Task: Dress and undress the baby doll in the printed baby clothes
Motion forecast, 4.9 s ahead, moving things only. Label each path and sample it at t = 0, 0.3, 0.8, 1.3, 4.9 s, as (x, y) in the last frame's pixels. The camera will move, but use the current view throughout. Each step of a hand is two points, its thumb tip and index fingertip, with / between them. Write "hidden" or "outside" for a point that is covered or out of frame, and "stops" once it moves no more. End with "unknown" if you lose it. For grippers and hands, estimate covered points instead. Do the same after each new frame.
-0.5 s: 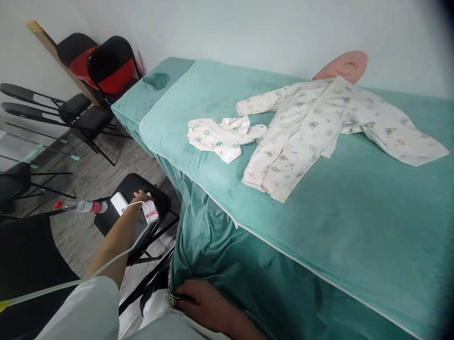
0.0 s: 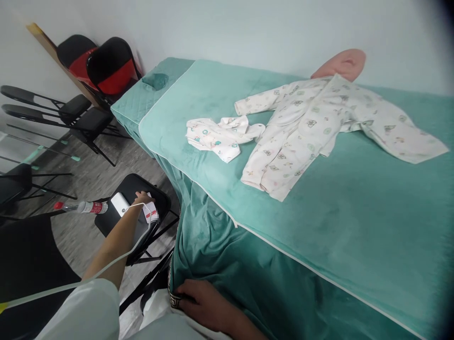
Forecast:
right hand: (180, 306)/(175, 307) (181, 306)/(175, 307) (180, 306)/(175, 308) (180, 307)/(176, 307) (265, 238)/(257, 239)

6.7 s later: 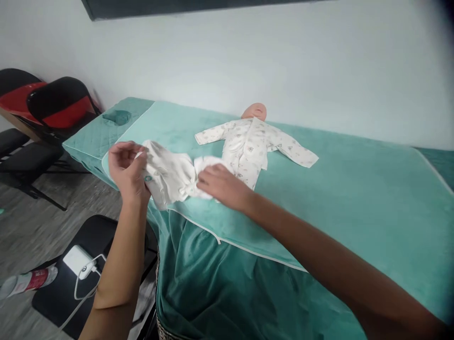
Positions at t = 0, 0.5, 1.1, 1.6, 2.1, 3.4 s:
white baby garment with teal prints: (172, 177) (186, 201) (184, 168) (190, 156) stops
left hand: (148, 153)/(130, 147) (177, 152)/(140, 137) (202, 174)/(206, 168) (251, 120)/(256, 118) (254, 122)/(258, 123) (251, 127)/(252, 128)
right hand: (205, 182)/(200, 189) (197, 167)/(186, 162) (257, 139)/(257, 135) (257, 118)/(263, 123) (258, 119)/(260, 118) (260, 125)/(258, 127)

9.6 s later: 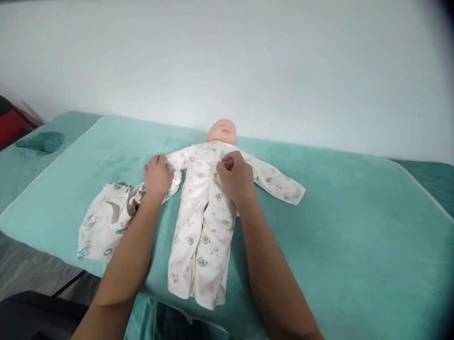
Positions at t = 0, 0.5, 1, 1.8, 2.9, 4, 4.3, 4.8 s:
white baby garment with teal prints: (109, 219) (109, 219) (109, 219) (109, 219) (109, 219) (109, 219) (109, 219) (86, 220)
cream printed baby jacket: (214, 166) (218, 168) (217, 168) (217, 171) (237, 174) (248, 177) (250, 179) (253, 184)
left hand: (166, 165)/(167, 155) (215, 164)/(218, 157) (208, 173)/(214, 170) (214, 182)/(214, 184) (159, 156)/(154, 153) (156, 184)/(157, 182) (154, 182)/(150, 179) (127, 178)/(129, 172)
right hand: (222, 166)/(224, 165) (229, 160)/(230, 163) (222, 180)/(214, 175) (221, 179)/(218, 175) (244, 169)/(247, 165) (255, 186)/(252, 171) (274, 190)/(274, 173) (290, 192)/(287, 179)

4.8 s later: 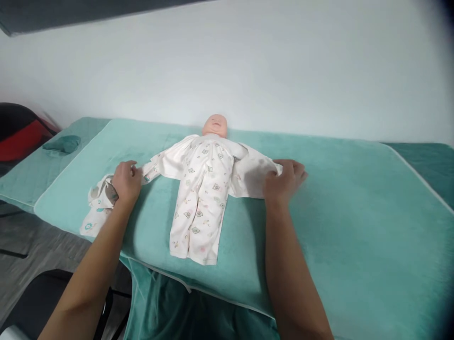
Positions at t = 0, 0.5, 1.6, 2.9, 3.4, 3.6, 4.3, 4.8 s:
white baby garment with teal prints: (103, 202) (119, 200) (115, 202) stops
cream printed baby jacket: (245, 170) (243, 171) (256, 164) (245, 166) (182, 167) (183, 167) (253, 167) (242, 178)
baby doll in printed overalls: (206, 182) (206, 182) (206, 182) (206, 185) (216, 181) (217, 180) (209, 186) (211, 181)
left hand: (134, 169)/(135, 164) (103, 193)/(107, 188) (176, 145)/(176, 152) (176, 146)/(177, 150) (168, 153)/(170, 155) (168, 155)/(171, 156) (188, 154)/(186, 144) (178, 155)/(175, 146)
right hand: (275, 173)/(272, 163) (260, 172)/(261, 162) (236, 171)/(237, 155) (197, 147)/(195, 144) (215, 140)/(212, 136) (218, 140)/(216, 135) (201, 144)/(199, 142) (249, 160)/(243, 151)

